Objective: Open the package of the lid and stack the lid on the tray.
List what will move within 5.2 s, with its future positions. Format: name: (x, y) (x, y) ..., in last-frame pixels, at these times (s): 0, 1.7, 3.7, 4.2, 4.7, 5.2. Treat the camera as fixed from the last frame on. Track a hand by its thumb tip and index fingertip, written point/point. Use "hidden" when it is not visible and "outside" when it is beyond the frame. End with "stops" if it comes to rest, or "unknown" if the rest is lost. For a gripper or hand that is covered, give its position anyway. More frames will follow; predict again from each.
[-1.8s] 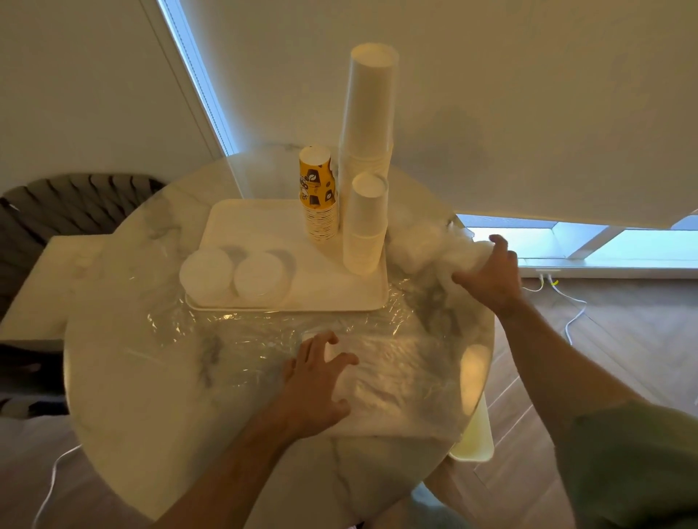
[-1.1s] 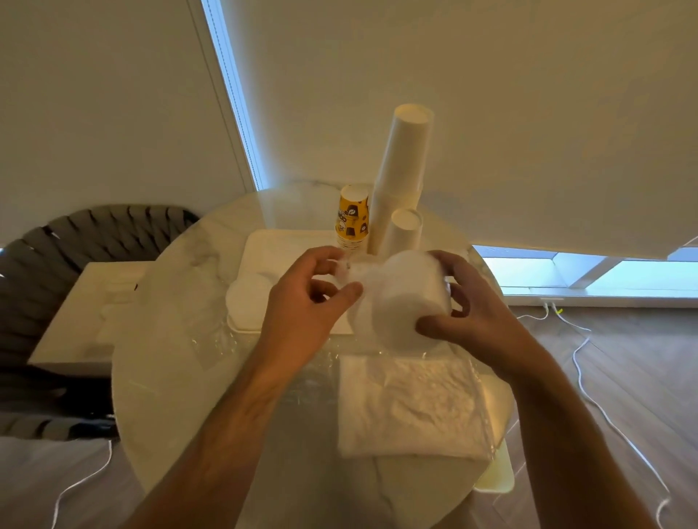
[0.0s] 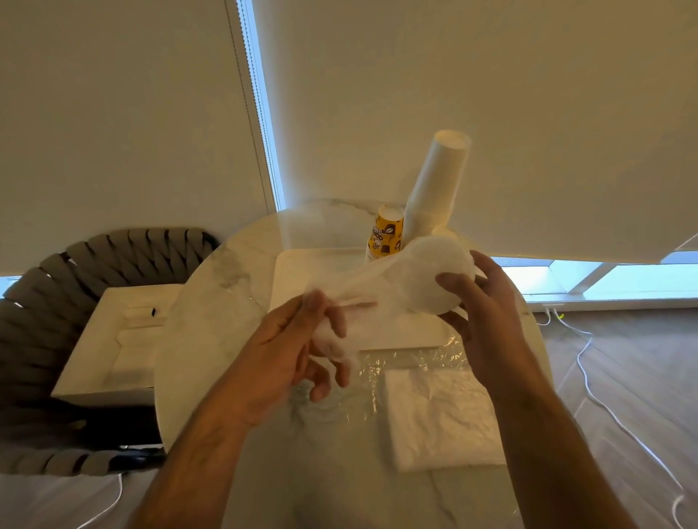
stack of lids in plastic sleeve: (425, 278) (403, 277) (297, 295) (228, 298) (225, 323) (262, 318)
left hand: (326, 284)/(345, 332) (369, 341)/(328, 252) (263, 310)/(279, 296) (129, 351)/(217, 285) (145, 373)/(215, 305) (270, 304)/(244, 270)
right hand: (439, 276)/(461, 249) (419, 282)/(426, 249) (405, 265)/(402, 267) (305, 308)/(318, 297) (295, 335)/(267, 335) (253, 359)/(265, 269)

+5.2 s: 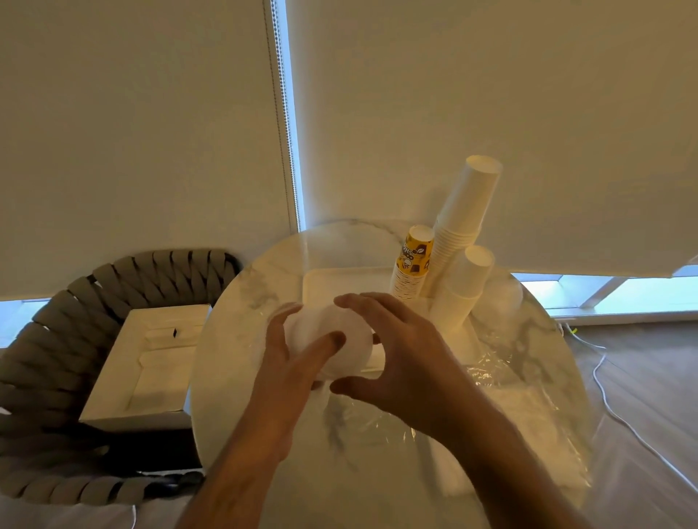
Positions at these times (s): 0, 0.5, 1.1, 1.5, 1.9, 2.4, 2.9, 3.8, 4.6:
stack of lids in plastic sleeve: (329, 341) (353, 340) (332, 335) (343, 340) (368, 343) (366, 348) (340, 351) (343, 354) (358, 361)
translucent plastic lid: hidden (366, 324) (418, 342) (426, 340) (426, 340) (426, 340) (426, 340) hidden hidden
translucent plastic lid: hidden hidden hidden hidden hidden (377, 334) (429, 299) (432, 332) hidden
left hand: (338, 327)/(304, 294) (353, 319)/(339, 295) (329, 343)/(314, 313) (354, 344)/(323, 315) (387, 332)/(348, 306) (374, 332)/(348, 309) (334, 356)/(327, 320) (342, 346)/(327, 324) (371, 346)/(341, 325)
right hand: (324, 382)/(332, 293) (382, 322)/(374, 302) (410, 352)/(418, 339) (417, 320)/(420, 302) (377, 370)/(374, 319) (407, 333)/(386, 314) (419, 311)/(426, 296) (394, 331)/(394, 304) (392, 341)/(378, 329)

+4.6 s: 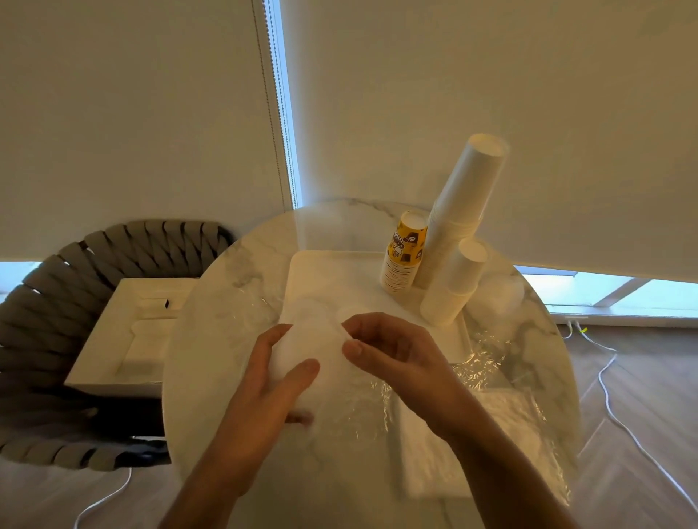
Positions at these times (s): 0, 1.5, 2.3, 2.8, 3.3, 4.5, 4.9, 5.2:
stack of lids in plastic sleeve: (306, 363) (297, 364) (310, 361) (289, 366) (279, 372) (308, 366) stops
translucent plastic lid: (318, 348) (400, 336) (400, 336) (400, 336) hidden hidden hidden hidden
translucent plastic lid: hidden hidden (319, 344) (411, 306) (400, 339) (405, 334) hidden hidden
left hand: (323, 348)/(294, 322) (295, 352)/(285, 330) (316, 359)/(299, 318) (277, 360)/(280, 333) (266, 368)/(271, 339) (319, 370)/(296, 324) (325, 380)/(300, 321) (324, 371)/(300, 318)
right hand: (342, 346)/(336, 328) (360, 326)/(364, 304) (331, 359)/(335, 330) (395, 319)/(409, 300) (392, 357)/(400, 334) (311, 400)/(313, 335) (320, 391)/(322, 332) (330, 380)/(330, 330)

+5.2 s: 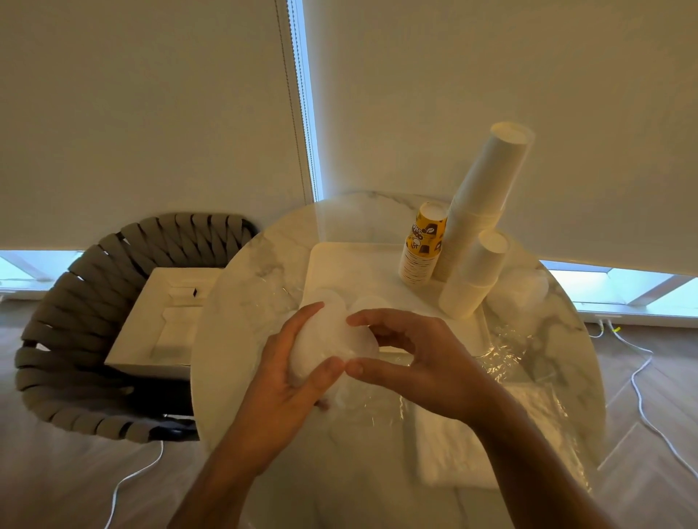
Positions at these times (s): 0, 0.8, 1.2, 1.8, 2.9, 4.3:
stack of lids in plastic sleeve: (326, 350) (316, 342) (318, 338) (336, 341) (317, 334) (330, 339)
translucent plastic lid: (340, 340) (419, 326) (417, 329) hidden hidden hidden
translucent plastic lid: hidden hidden hidden (342, 334) (420, 319) hidden
left hand: (339, 353)/(317, 303) (329, 345)/(303, 299) (326, 351)/(305, 298) (372, 358)/(330, 298) (345, 371)/(304, 294) (358, 369)/(320, 294)
right hand: (345, 363)/(346, 316) (412, 338)/(424, 316) (407, 349)/(417, 324) (330, 354)/(342, 316) (409, 326)/(422, 306) (333, 342)/(337, 301)

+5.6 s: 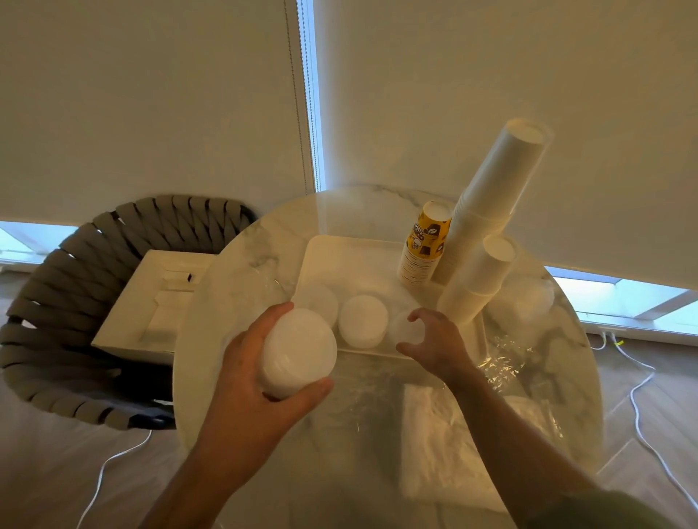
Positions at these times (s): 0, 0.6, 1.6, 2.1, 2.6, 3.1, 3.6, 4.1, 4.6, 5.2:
stack of lids in plastic sleeve: (297, 351) (307, 349) (336, 347) (331, 366) (330, 364) (334, 363) (329, 366) (317, 366) (309, 371) (308, 371)
translucent plastic lid: hidden hidden (424, 301) (409, 330) (412, 330) (412, 330) (412, 330) (412, 330) hidden hidden
translucent plastic lid: hidden hidden hidden hidden hidden hidden (348, 359) (430, 289) (412, 332) (409, 327)
left hand: (330, 400)/(289, 308) (341, 394)/(301, 307) (372, 388)/(332, 306) (364, 418)/(329, 326) (361, 416)/(325, 324) (378, 405)/(335, 316) (365, 413)/(328, 314) (350, 416)/(313, 325) (344, 429)/(310, 340) (342, 428)/(304, 336)
right hand: (397, 349)/(410, 321) (380, 310)/(387, 292) (403, 316)/(423, 288) (396, 349)/(409, 322) (387, 315)/(393, 300) (305, 391)/(325, 353) (316, 385)/(328, 344) (407, 299)/(424, 281) (395, 341)/(406, 320) (392, 315)/(402, 300)

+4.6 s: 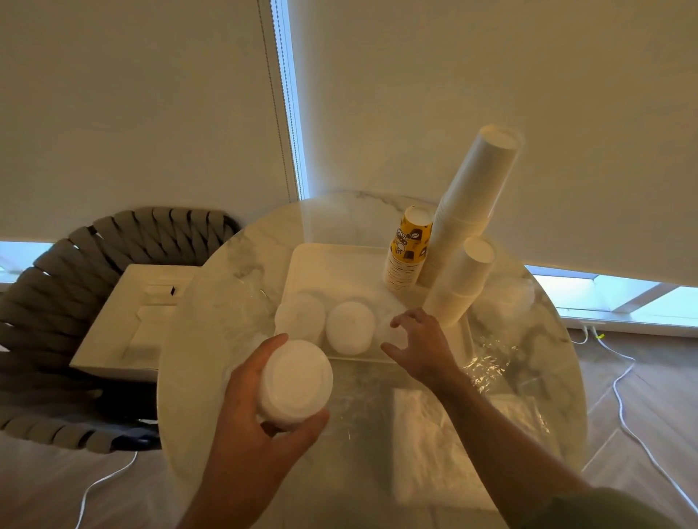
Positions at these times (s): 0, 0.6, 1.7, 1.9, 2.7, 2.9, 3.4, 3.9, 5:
stack of lids in plastic sleeve: (294, 382) (294, 381) (292, 363) (283, 364) (278, 367) (277, 368) (297, 363) (297, 364) (289, 371)
translucent plastic lid: hidden hidden (390, 305) (399, 317) (397, 333) (396, 331) (393, 330) hidden hidden
translucent plastic lid: hidden hidden hidden hidden hidden hidden hidden (334, 332) (393, 328)
left hand: (332, 438)/(294, 350) (330, 437)/(289, 346) (332, 409)/(285, 326) (326, 406)/(279, 338) (317, 413)/(274, 336) (314, 420)/(271, 335) (329, 416)/(283, 322) (335, 410)/(290, 326) (327, 419)/(286, 335)
right hand: (383, 346)/(393, 324) (378, 321)/(387, 305) (364, 323)/(383, 285) (385, 333)/(401, 305) (385, 353)/(396, 323) (383, 344)/(399, 313) (276, 412)/(296, 344) (324, 361)/(338, 311) (355, 331)/(361, 308)

